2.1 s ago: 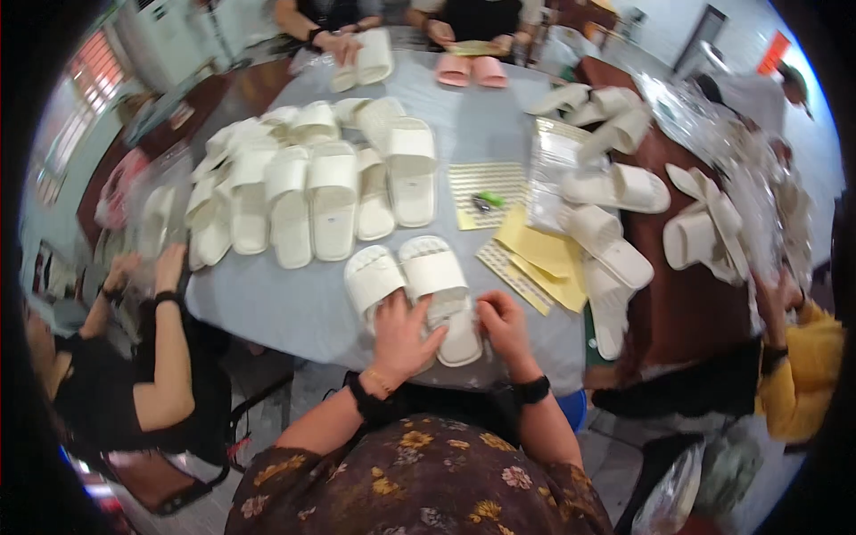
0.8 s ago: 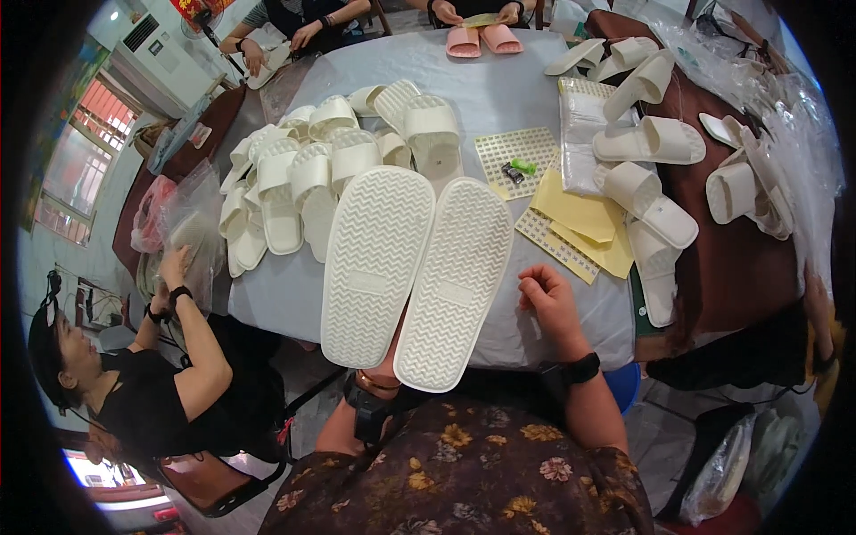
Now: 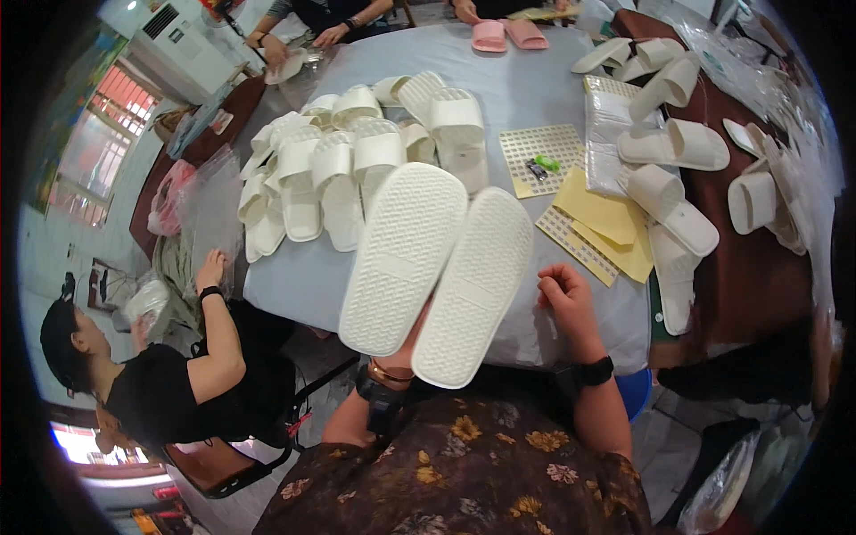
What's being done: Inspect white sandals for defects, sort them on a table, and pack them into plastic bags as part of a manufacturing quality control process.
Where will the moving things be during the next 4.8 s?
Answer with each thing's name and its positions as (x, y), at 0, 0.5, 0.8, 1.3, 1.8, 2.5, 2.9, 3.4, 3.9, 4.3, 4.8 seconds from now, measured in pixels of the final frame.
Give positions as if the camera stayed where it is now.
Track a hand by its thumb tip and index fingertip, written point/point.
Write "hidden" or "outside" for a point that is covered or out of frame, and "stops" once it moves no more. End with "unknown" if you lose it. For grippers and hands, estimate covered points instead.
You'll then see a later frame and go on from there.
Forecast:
pair of white sandals: (436, 272) (412, 241) (325, 146) (343, 178) (321, 169) stops
white sandal: hidden hidden hidden (791, 192) (789, 186) (777, 134) (516, 243) (549, 244) (509, 268) stops
white sandal: hidden hidden hidden (746, 198) (746, 198) (679, 213) (507, 294) (511, 291) (471, 294) (456, 277) (441, 275)
left hand: (390, 308)/(408, 278) (421, 274)/(403, 233) (324, 168)/(307, 160) (332, 195)/(317, 171) (377, 284)/(370, 259) (493, 351)/(483, 276) (474, 312)/(454, 278) (498, 305)/(474, 250) (459, 299)/(444, 253) (504, 333)/(509, 311) (508, 331)/(498, 293)
right hand: (543, 279)/(540, 278) (546, 279)/(543, 277) (537, 280)/(533, 278) (730, 230)/(745, 220) (775, 195)/(785, 195) (769, 193)/(772, 196) (540, 279)/(550, 278) (563, 272)/(570, 273) (525, 288)/(520, 279) (535, 303)/(532, 290) (530, 304)/(526, 293)

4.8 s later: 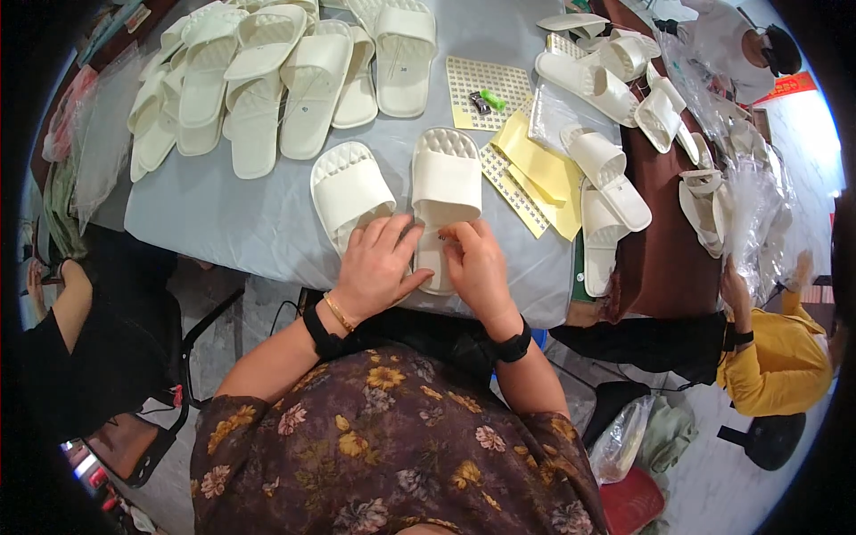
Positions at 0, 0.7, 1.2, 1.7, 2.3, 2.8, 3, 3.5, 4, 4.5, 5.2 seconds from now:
white sandal: (445, 198) (445, 197) (444, 196) (445, 194) (445, 193) (446, 194) (446, 195) (447, 194) (448, 196) (444, 208) (434, 166)
white sandal: (353, 201) (353, 199) (352, 199) (352, 200) (352, 199) (352, 199) (352, 200) (351, 201) (352, 202) (352, 214) (393, 220)
left hand: (426, 272)/(419, 228) (428, 272)/(424, 230) (429, 272)/(424, 229) (430, 273)/(426, 230) (430, 272)/(424, 231) (430, 273)/(427, 231) (430, 273)/(427, 232) (430, 272)/(426, 229) (430, 274)/(427, 229) (398, 263)/(393, 244) (405, 239)/(385, 194)
right hand: (452, 245)/(448, 232) (452, 242)/(452, 235) (448, 235)/(451, 230) (455, 236)/(456, 234) (457, 238)/(455, 230) (453, 239)/(449, 227) (450, 239)/(445, 223) (454, 233)/(459, 216) (455, 229)/(464, 218) (472, 229)/(485, 216) (467, 238)/(472, 224)

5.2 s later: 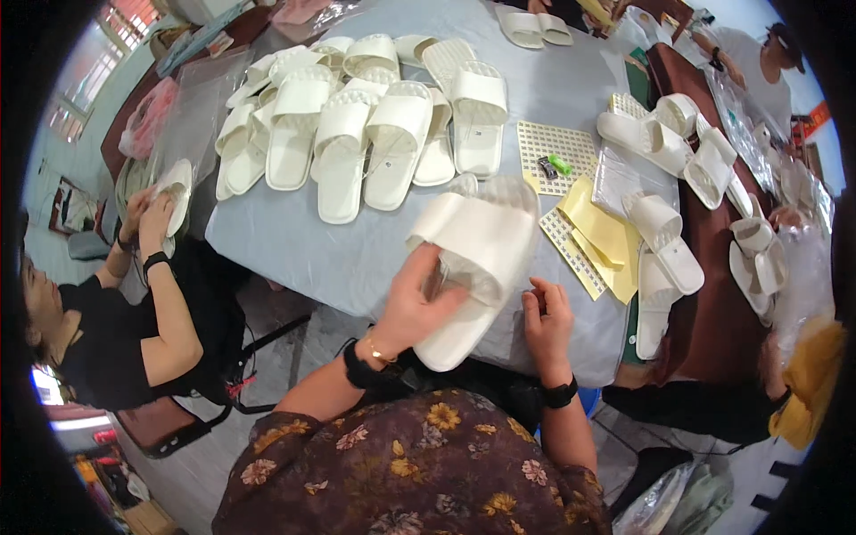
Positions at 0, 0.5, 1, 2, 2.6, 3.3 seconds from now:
white sandal: (502, 227) hidden hidden (335, 58) (368, 82) (368, 82)
white sandal: (461, 274) hidden hidden (285, 38) (304, 96) (304, 96)
white sandal: hidden hidden hidden (769, 279) (764, 282) (795, 264)
right hand: (529, 295)/(534, 282) (527, 295)/(529, 283) (527, 295)/(529, 284) (529, 290)/(531, 278) (756, 275)/(740, 273) (784, 273)/(780, 262)

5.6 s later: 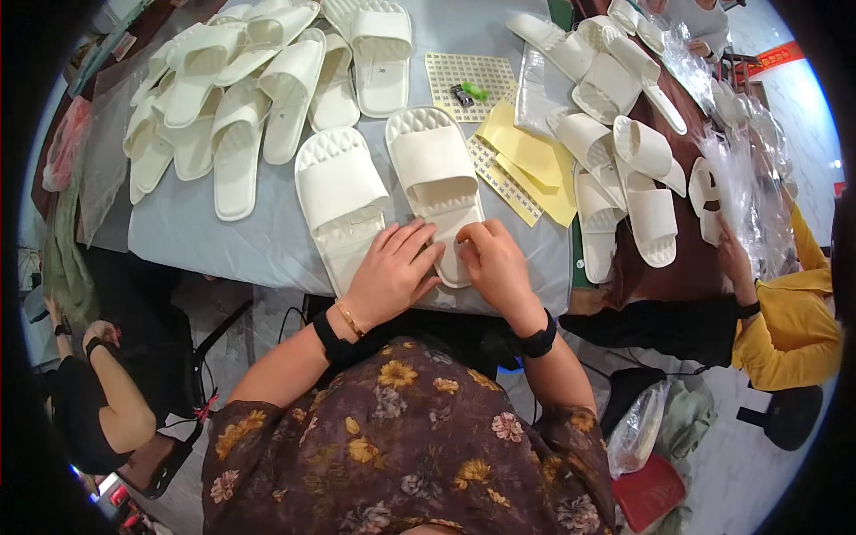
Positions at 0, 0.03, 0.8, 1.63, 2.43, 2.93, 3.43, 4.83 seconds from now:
white sandal: (436, 181) (436, 181) (433, 180) (425, 180) (423, 187) (424, 184) (424, 185) (418, 200)
bunch of clear plastic bags: hidden hidden (698, 178) (698, 178) (698, 178) (698, 178) (698, 178) (577, 217)
left hand: (432, 279)/(442, 246) (431, 278)/(442, 246) (433, 278)/(442, 246) (431, 265)/(428, 246) (436, 270)/(438, 247) (436, 272)/(438, 249) (434, 270)/(437, 249) (389, 241)/(380, 210)
right hand: (466, 248)/(466, 237) (466, 248)/(466, 238) (469, 243)/(468, 239) (448, 255)/(446, 248) (474, 218)/(474, 214) (461, 218)/(462, 214) (461, 207)/(467, 201) (562, 278)/(549, 254)

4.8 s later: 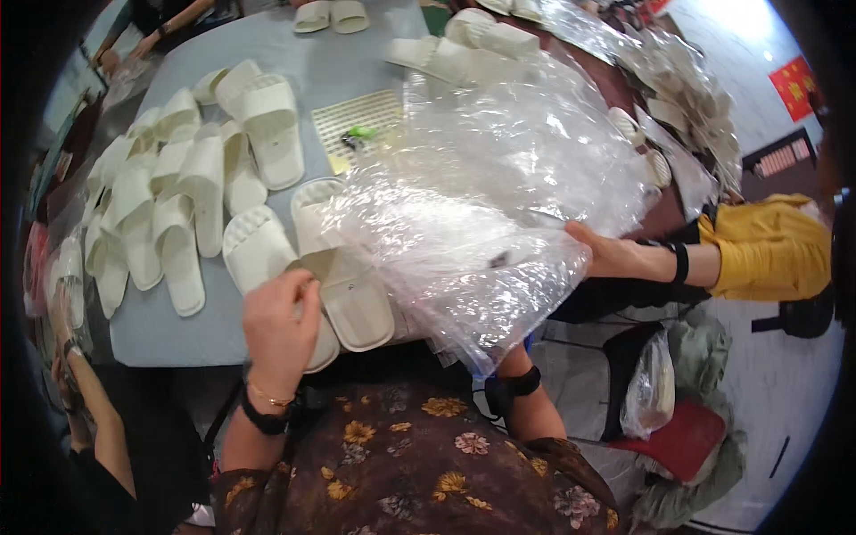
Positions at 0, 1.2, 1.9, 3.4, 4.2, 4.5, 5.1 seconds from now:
bunch of clear plastic bags: (475, 221) (626, 143) (54, 155) (67, 290) (70, 301) (73, 292) (74, 278)
left hand: (318, 296)/(304, 271) (498, 276)/(469, 194) unknown
right hand: (504, 278)/(487, 259) (432, 264)/(443, 229) (413, 269)/(420, 219) (432, 257)/(427, 245) (430, 252)/(432, 239) (437, 249)/(434, 242) (435, 263)/(429, 257)

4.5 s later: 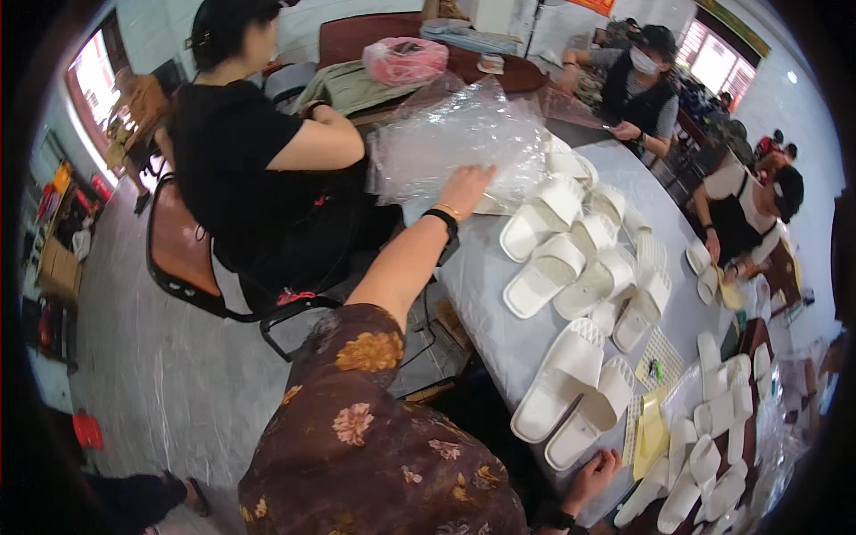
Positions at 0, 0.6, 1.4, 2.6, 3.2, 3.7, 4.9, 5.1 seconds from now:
white sandal: (591, 415) (591, 415) (591, 415) (595, 400) (652, 241) (680, 264) stops
white sandal: (559, 380) (559, 380) (559, 380) (584, 351) (615, 179) (614, 195) stops
bunch of clear plastic bags: (461, 147) (475, 143) (507, 147) (568, 157) stops
white sandal: hidden hidden (727, 491) (727, 491) (727, 491) (727, 491) (767, 460) (785, 449)
white sandal: hidden hidden hidden hidden hidden hidden (720, 464) (748, 455)
left hand: (482, 186)/(495, 169) (469, 167)/(477, 152) (470, 166)/(477, 140) (586, 387)/(573, 380) (625, 197)/(610, 184) (538, 341)/(554, 303) (536, 360)/(555, 339) (563, 422)/(596, 385)
right hand: (601, 458)/(604, 453) (594, 462)/(596, 457) (599, 462)/(603, 456) (583, 437)/(589, 430) (588, 437)/(591, 434) (592, 441)/(595, 435) (756, 477)/(754, 478) (770, 476)/(772, 469)

